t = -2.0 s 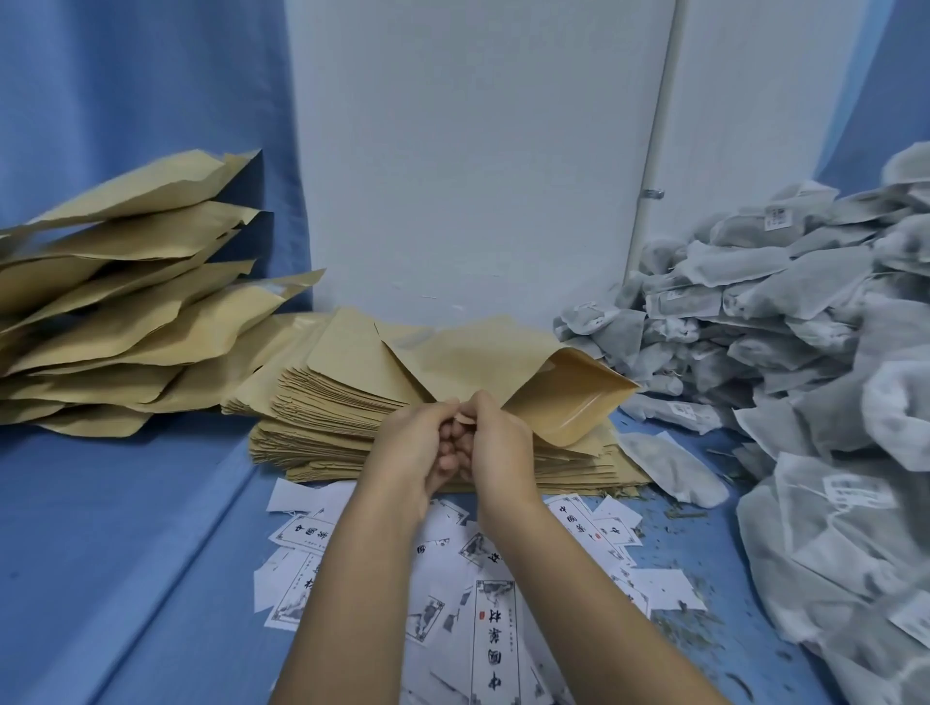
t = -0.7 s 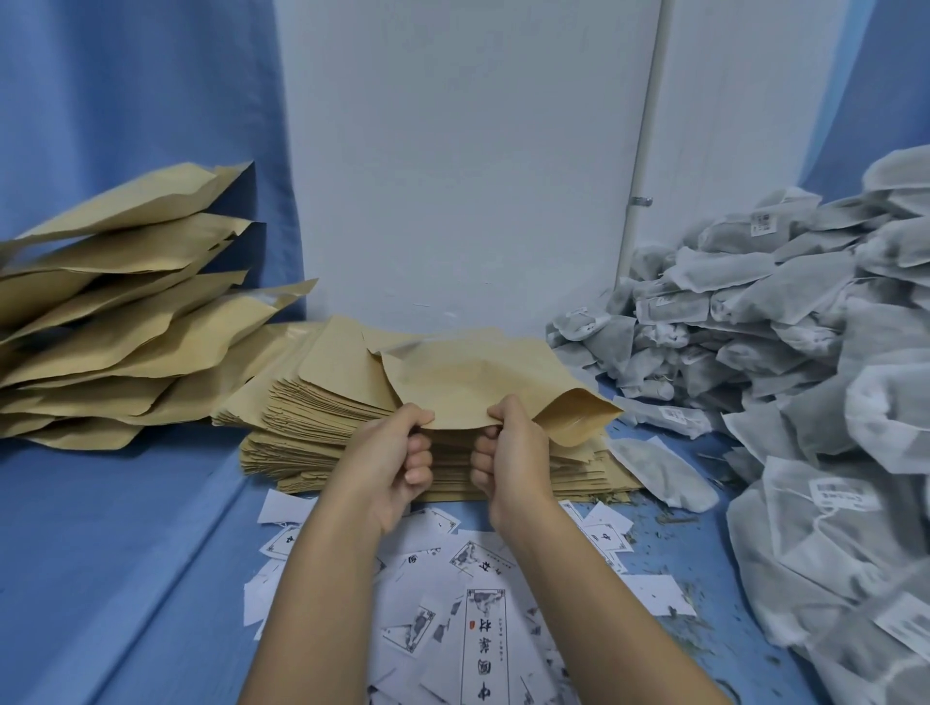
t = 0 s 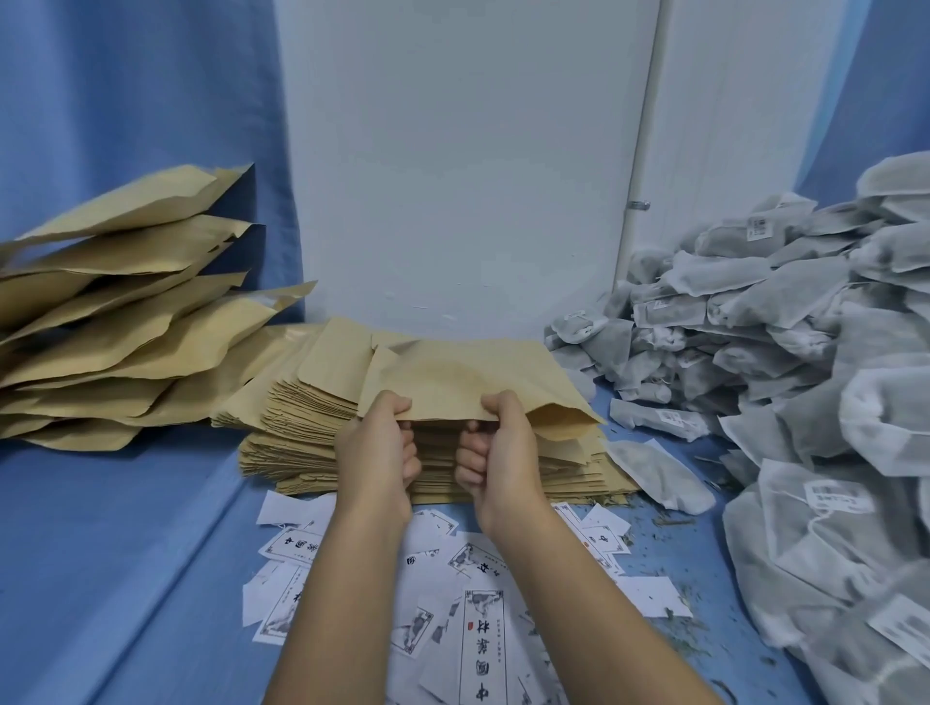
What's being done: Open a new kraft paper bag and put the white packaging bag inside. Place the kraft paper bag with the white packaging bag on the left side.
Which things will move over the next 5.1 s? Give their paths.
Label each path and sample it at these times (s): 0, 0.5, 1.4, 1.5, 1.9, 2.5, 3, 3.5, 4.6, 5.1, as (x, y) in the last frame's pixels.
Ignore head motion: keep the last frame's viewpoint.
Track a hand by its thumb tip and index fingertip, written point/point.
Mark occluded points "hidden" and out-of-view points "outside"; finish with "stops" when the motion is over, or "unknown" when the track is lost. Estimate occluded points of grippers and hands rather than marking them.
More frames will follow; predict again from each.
filled kraft paper bag: (472, 382) (433, 386) (371, 376) (363, 373) (356, 369) (404, 382) (435, 386) (472, 389) (382, 369) (124, 127)
left hand: (410, 401)/(395, 417) (430, 405)/(424, 420) (445, 417)/(445, 438) (428, 413)/(423, 427) (431, 426)/(426, 445) (433, 410)/(443, 438) (442, 419)/(442, 436) (407, 408)/(402, 422) (375, 403)/(360, 380) (214, 238)/(202, 225)
right hand: (475, 407)/(479, 427) (470, 421)/(485, 434) (456, 426)/(468, 441) (457, 426)/(473, 438) (438, 425)/(449, 446) (469, 422)/(466, 435) (472, 420)/(476, 436) (492, 421)/(499, 433) (496, 421)/(492, 424) (317, 277)/(333, 254)

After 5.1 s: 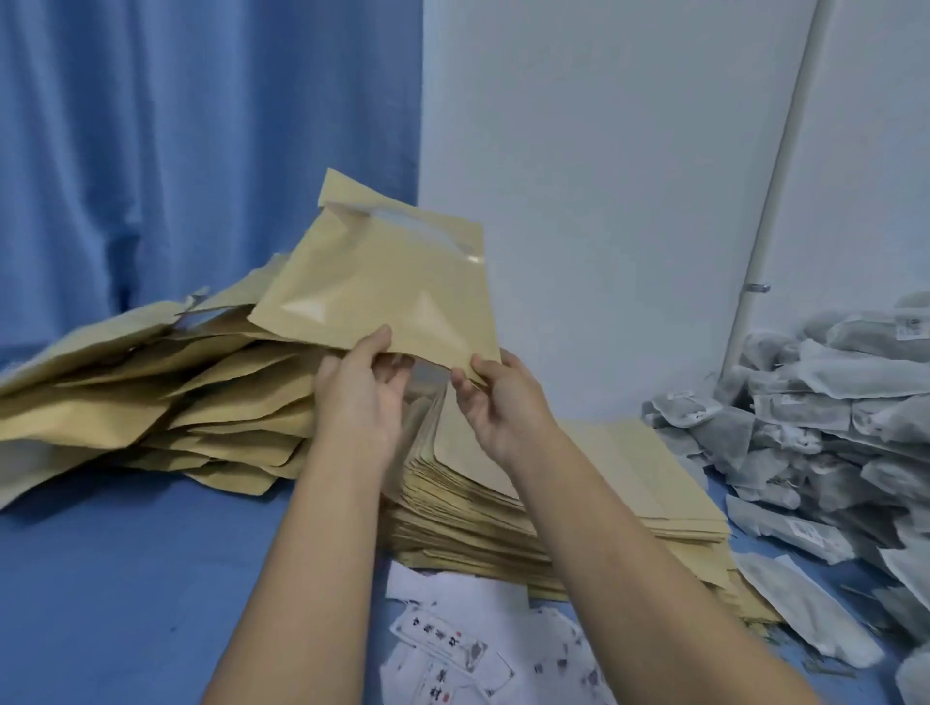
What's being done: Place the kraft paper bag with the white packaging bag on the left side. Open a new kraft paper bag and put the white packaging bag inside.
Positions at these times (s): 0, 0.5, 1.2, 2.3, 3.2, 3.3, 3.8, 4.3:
filled kraft paper bag: (385, 276) (269, 228) (241, 339) stops
kraft paper bag: (596, 468) (596, 468) (569, 464) (569, 423) (571, 467) (572, 466) (579, 466) (589, 463)
left hand: (392, 334)/(377, 318) (288, 263)/(295, 257) (458, 426)/(465, 414) (566, 502)/(613, 460) (597, 519)/(608, 509) (600, 527)/(607, 515) (606, 509)/(618, 497) (577, 525)/(602, 491)
right hand: (468, 368)/(482, 346) (335, 255)/(332, 257) (484, 517)/(510, 491) (604, 521)/(604, 513) (606, 539)/(633, 538) (603, 543)/(631, 542) (613, 535)/(637, 535) (630, 515)/(617, 494)

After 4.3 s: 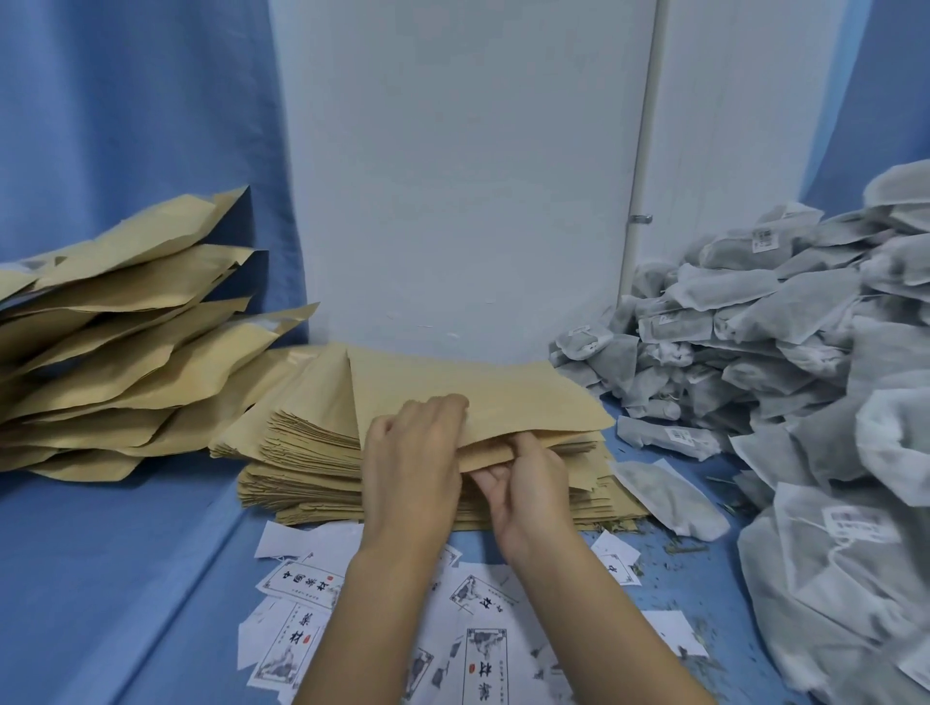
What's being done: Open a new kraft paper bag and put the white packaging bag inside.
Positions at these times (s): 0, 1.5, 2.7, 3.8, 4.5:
kraft paper bag: (472, 397) (427, 408) (463, 404) (539, 364) (548, 335)
white sachet: (671, 499) (671, 499) (671, 499) (688, 467) (667, 434)
white sachet with barcode: (670, 438) (670, 438) (670, 438) (670, 438) (640, 416)
left hand: (439, 451)/(462, 414) (382, 439)/(359, 406) (433, 400)/(435, 365) (474, 352)/(485, 348) (483, 329)/(493, 326)
right hand: (497, 435)/(487, 418) (479, 430)/(490, 393) (535, 416)/(530, 379) (692, 470)/(678, 446) (661, 429)/(655, 399)

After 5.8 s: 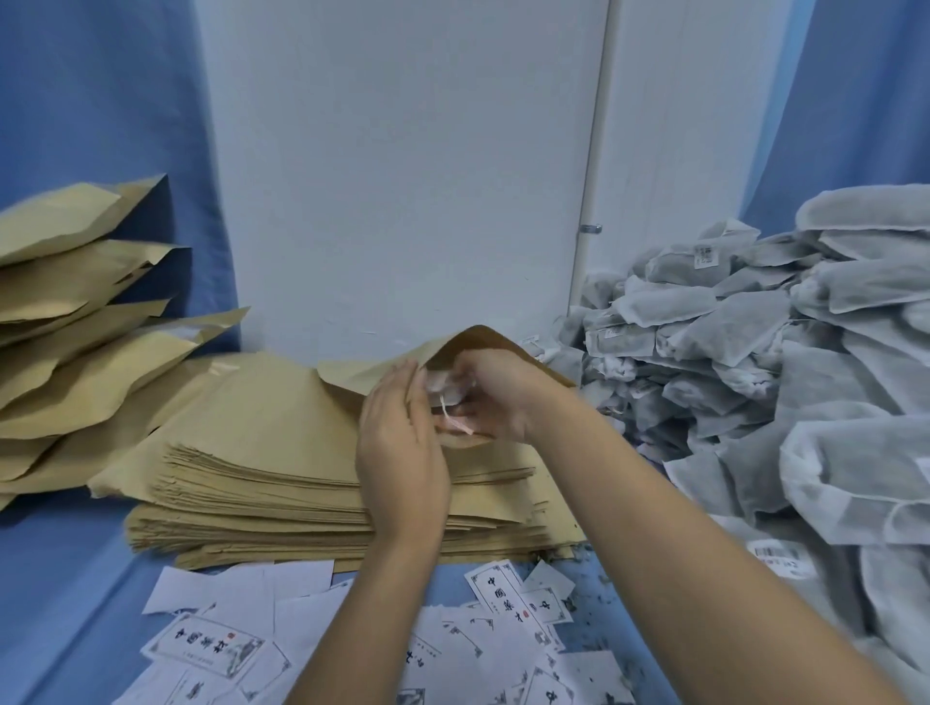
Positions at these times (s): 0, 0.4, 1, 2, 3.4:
kraft paper bag: (436, 371) (463, 380) (523, 363) (506, 361) (449, 414)
white sachet: (450, 390) (481, 380) (526, 367) (508, 366) (443, 435)
white sachet with barcode: (467, 367) (486, 360) (511, 351) (489, 351) (422, 407)
white sachet: hidden hidden hidden (611, 401) (573, 442)
left hand: (416, 376)/(416, 363) (439, 389)/(436, 371) (461, 356)/(464, 347) (424, 354)/(441, 346) (341, 408)/(373, 416)
right hand: (448, 385)/(438, 382) (435, 393)/(425, 411) (663, 351)/(663, 385) (611, 406)/(595, 430) (581, 469)/(584, 441)

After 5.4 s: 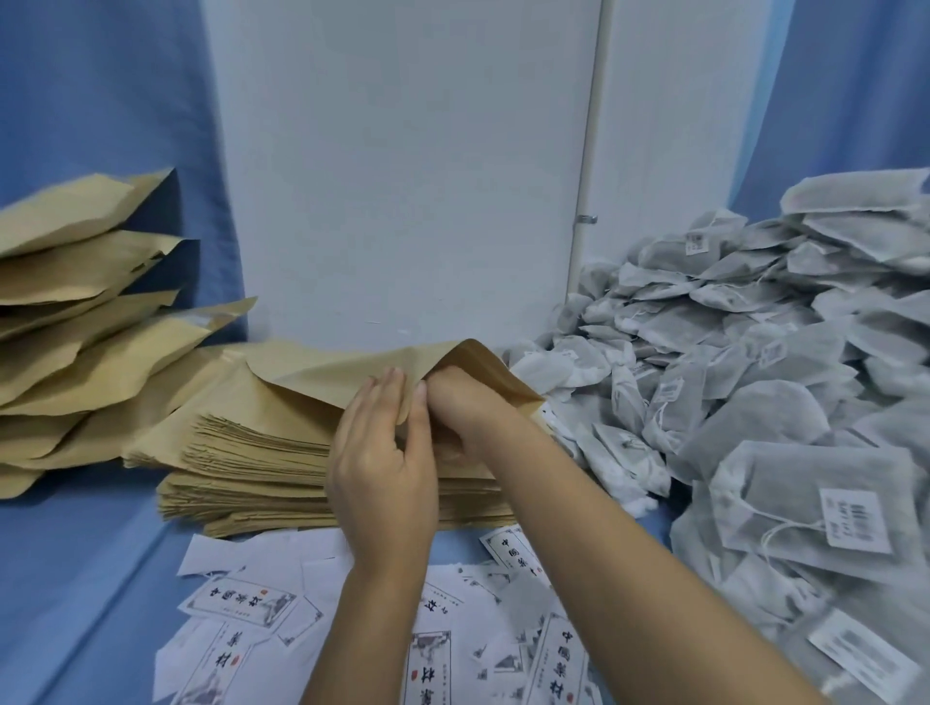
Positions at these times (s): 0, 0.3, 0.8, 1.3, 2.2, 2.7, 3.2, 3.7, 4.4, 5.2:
kraft paper bag: (407, 381) (424, 383) (464, 387) (491, 385) (459, 393) (444, 379) (449, 384) (451, 394) (450, 401) (446, 404)
white sachet: hidden hidden (467, 375) (485, 369) (473, 377) hidden hidden hidden hidden hidden
white sachet: hidden hidden (589, 413) (592, 425) (548, 459) (475, 415) (464, 404) (451, 390) (450, 396) (449, 398)
printed paper label: hidden hidden hidden hidden hidden hidden (432, 600) (432, 600) (420, 585) (447, 559)
left hand: (415, 387)/(400, 372) (425, 387)/(414, 375) (437, 375)/(422, 358) (438, 374)/(440, 366) (420, 387)/(433, 395) (447, 389)/(450, 390) (432, 384)/(441, 381) (396, 385)/(400, 370) (394, 396)/(401, 379) (391, 402)/(398, 383)
right hand: (422, 383)/(417, 391) (430, 377)/(423, 401) (589, 406)/(569, 425) (613, 427)/(624, 401) (558, 440)/(527, 427) (455, 362)/(453, 361) (455, 369)/(450, 394) (420, 563)/(431, 565) (390, 596)/(410, 552) (428, 522)/(411, 526)

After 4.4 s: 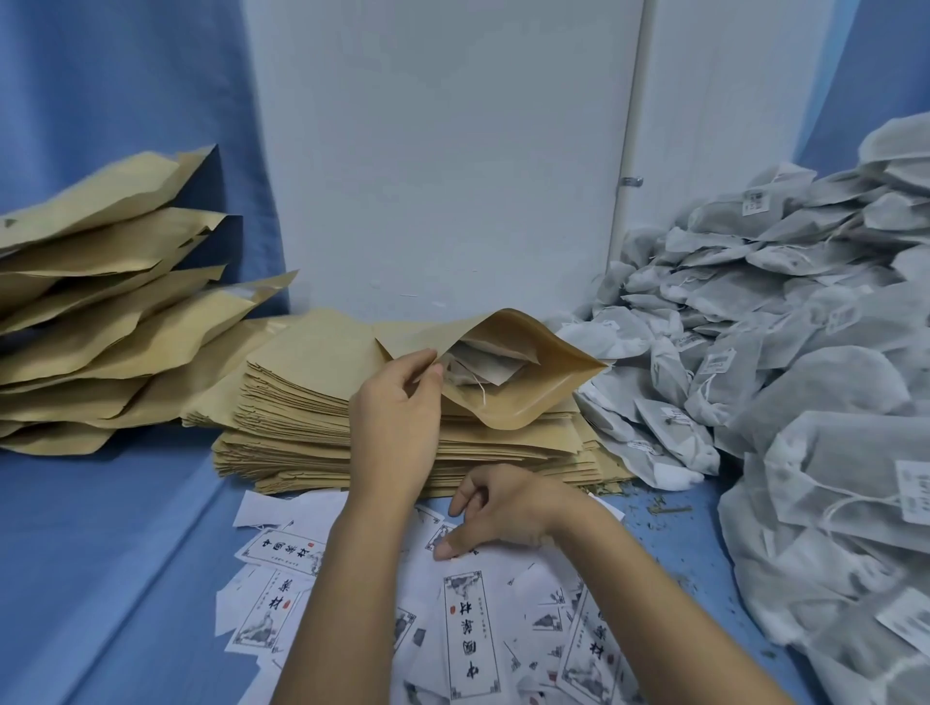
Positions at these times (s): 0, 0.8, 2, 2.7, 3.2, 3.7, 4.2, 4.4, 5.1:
printed paper label: (458, 544) (485, 518) hidden hidden hidden hidden hidden hidden hidden
left hand: (430, 361)/(437, 344) (427, 366)/(434, 349) (436, 362)/(436, 343) (421, 350)/(445, 381) (451, 388)/(443, 412) (450, 387)/(442, 411) (457, 403)/(452, 412) (453, 401)/(442, 410) (447, 394)/(448, 406)
right hand: (428, 554)/(447, 515) (465, 485)/(448, 488) (472, 375)/(469, 386) (449, 391)/(437, 406) (459, 399)/(461, 414) (469, 398)/(477, 416) (490, 401)/(492, 413) (501, 401)/(503, 411) (480, 403)/(481, 417)

